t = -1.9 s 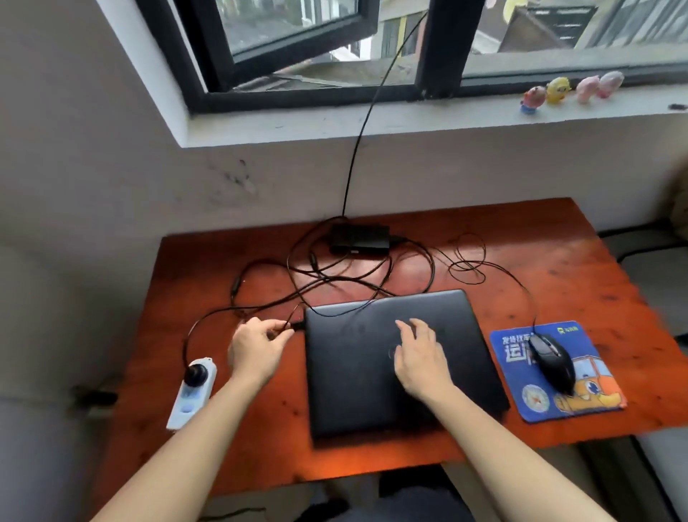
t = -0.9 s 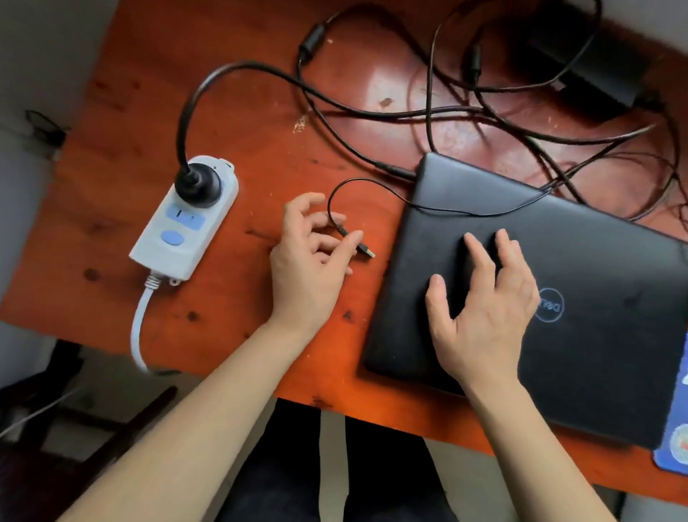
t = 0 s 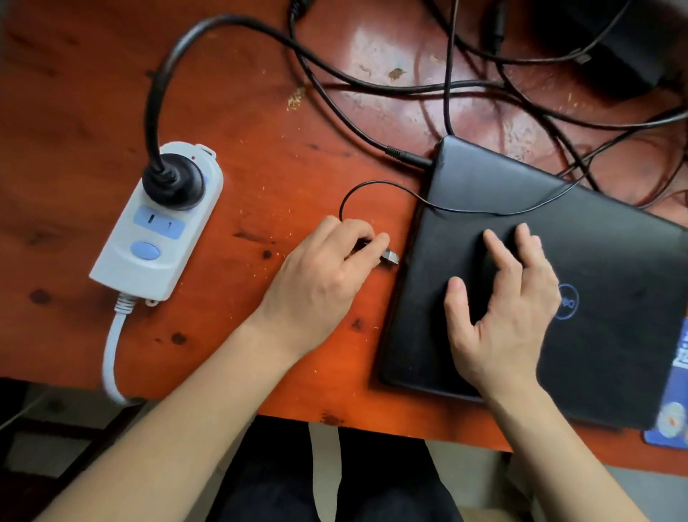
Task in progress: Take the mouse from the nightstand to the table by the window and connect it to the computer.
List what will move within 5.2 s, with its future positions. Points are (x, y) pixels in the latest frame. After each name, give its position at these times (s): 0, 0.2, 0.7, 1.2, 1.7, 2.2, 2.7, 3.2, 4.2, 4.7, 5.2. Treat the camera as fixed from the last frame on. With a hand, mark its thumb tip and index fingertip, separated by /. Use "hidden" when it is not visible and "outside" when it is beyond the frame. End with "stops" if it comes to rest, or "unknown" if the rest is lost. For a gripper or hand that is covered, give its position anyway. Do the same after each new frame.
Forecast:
black mouse cable with USB plug: (383, 255) (379, 251) (383, 253) (392, 247) (392, 245) (397, 238) (399, 245) (388, 230) (381, 246) (398, 250) (401, 252)
left hand: (361, 254)/(374, 232) (367, 252)/(370, 219) (363, 255)/(370, 231) (369, 247)/(378, 234) (370, 247)/(380, 239) (375, 239)/(382, 231) (381, 243)/(392, 231) (369, 223)/(368, 219) (376, 244)/(370, 236) (389, 239)/(388, 246) (393, 243)/(390, 241)

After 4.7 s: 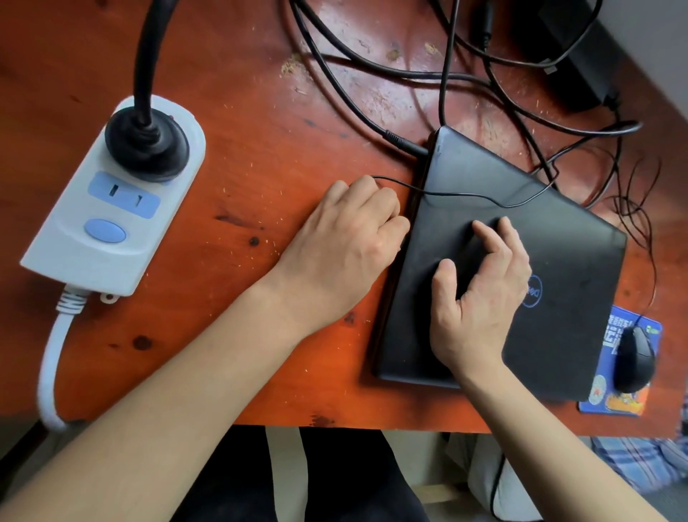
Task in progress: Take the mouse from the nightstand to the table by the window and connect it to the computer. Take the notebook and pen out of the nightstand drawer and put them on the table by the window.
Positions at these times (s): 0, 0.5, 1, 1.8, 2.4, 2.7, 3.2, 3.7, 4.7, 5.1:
black mouse cable with USB plug: (402, 239) (405, 241) (409, 241) (457, 287) hidden hidden hidden hidden hidden hidden
left hand: (389, 228)/(384, 236) (391, 232)/(386, 230) (394, 239)/(383, 224) (508, 220)/(475, 165) unknown
right hand: (450, 261)/(476, 227) (450, 259)/(478, 226) (450, 262)/(481, 228) (569, 300)/(578, 244) unknown

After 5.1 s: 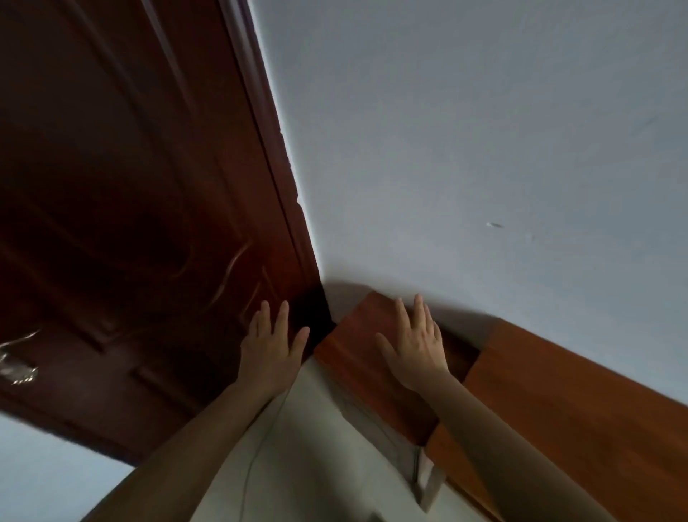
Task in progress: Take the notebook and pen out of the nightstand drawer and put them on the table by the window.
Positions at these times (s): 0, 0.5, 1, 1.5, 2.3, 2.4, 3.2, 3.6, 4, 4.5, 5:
wooden nightstand drawer: (371, 418) (371, 418) (371, 418) (371, 418) (366, 413) (364, 414) (345, 427) (342, 424) (336, 422) stops
black and clear pen: hidden hidden hidden hidden hidden hidden (329, 400) (329, 400) (329, 400) (331, 400) (346, 385)
left hand: (303, 327)/(282, 300) (333, 297)/(318, 286) (333, 339)/(326, 339) (324, 380)/(322, 372) (322, 377)/(320, 368) (314, 374)/(318, 374) (319, 410)/(312, 407) (313, 406)/(305, 403) (312, 403)/(310, 381) (317, 408)/(324, 389) (350, 394)/(343, 388)
right hand: (380, 330)/(403, 296) (395, 322)/(426, 315) (373, 386)/(363, 411) (376, 431)/(408, 447) (379, 436)/(406, 446) (378, 440)/(403, 452) (364, 460)/(376, 476) (364, 464)/(398, 494) (343, 430)/(352, 419) (344, 433)/(353, 429) (375, 423)/(384, 418)

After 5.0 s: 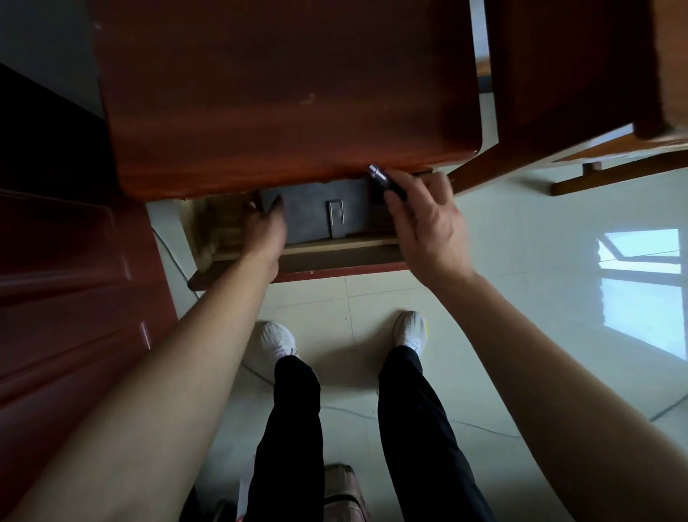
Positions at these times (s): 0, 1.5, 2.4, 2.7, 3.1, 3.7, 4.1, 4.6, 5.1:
wooden nightstand drawer: (317, 253) (317, 253) (311, 247) (318, 246) (315, 238) (285, 212) (285, 212) hidden hidden
gray ring-bound notebook: (328, 209) (298, 200) (305, 129) (305, 129) (305, 129) (306, 124) (309, 136) (319, 162) (335, 298)
black and clear pen: (391, 185) (413, 234) (426, 282) (414, 284) (440, 268) (423, 165) (429, 203) (432, 263) hidden
left hand: (281, 194)/(255, 197) (212, 208)/(203, 210) (256, 255)/(196, 286) (254, 236)/(277, 258) (182, 231)/(253, 237) (190, 146)/(246, 158) (227, 197)/(251, 216) (258, 214)/(174, 175) (388, 193)/(297, 217)
right hand: (391, 194)/(391, 172) (378, 222)/(401, 206) (418, 256)/(421, 246) (391, 269)/(438, 259) (431, 215)/(444, 230) (397, 133)/(418, 152) (391, 176)/(394, 180) (381, 201)/(386, 199) (436, 286)/(421, 273)

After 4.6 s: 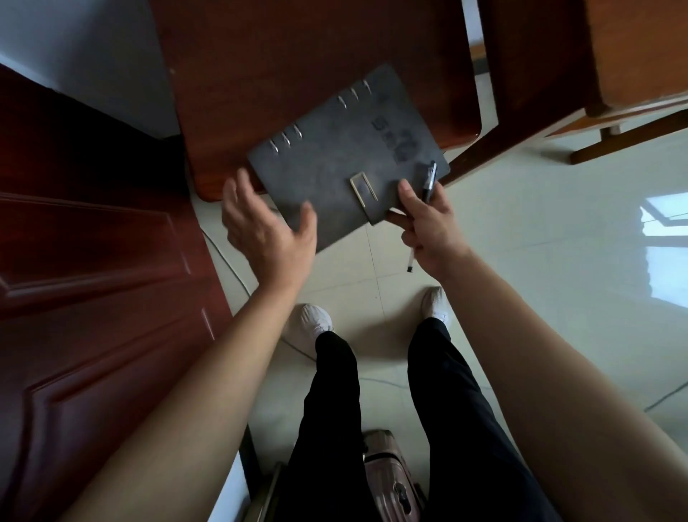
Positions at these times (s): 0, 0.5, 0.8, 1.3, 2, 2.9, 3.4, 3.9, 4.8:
gray ring-bound notebook: (346, 158) (367, 260) (466, 293) outside outside hidden hidden outside outside
black and clear pen: (423, 211) (478, 269) (664, 383) outside hidden hidden hidden hidden hidden
left hand: (305, 203)/(242, 180) (401, 177)/(336, 202) (623, 211)/(489, 173) unknown
right hand: (399, 184)/(402, 183) (443, 244)/(432, 236) (630, 329)/(604, 312) unknown

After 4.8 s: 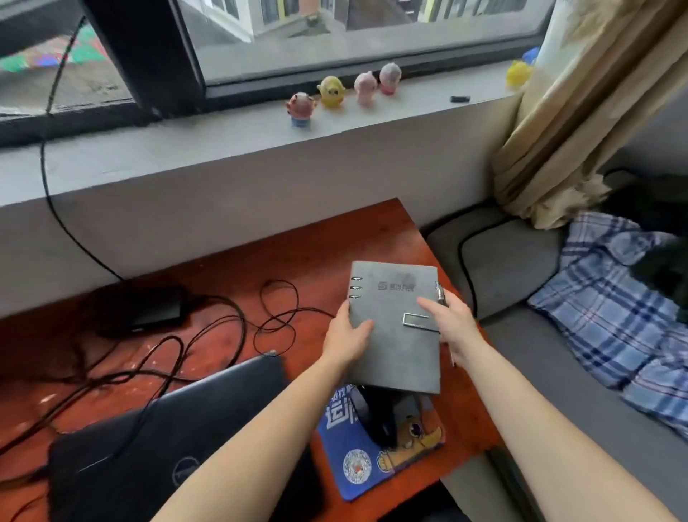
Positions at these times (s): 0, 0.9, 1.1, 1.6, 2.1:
gray ring-bound notebook: (394, 325) (399, 287) stops
black and clear pen: (446, 317) (449, 283) (457, 285) (397, 311) (342, 324)
left hand: (370, 324)/(360, 303) (381, 291)/(397, 293) (380, 287)/(390, 291) (327, 332)/(309, 329) (297, 381)/(279, 360)
right hand: (418, 302)/(416, 291) (441, 282)/(429, 277) (444, 280)/(435, 276) (390, 301)/(384, 292) (347, 333)/(347, 315)

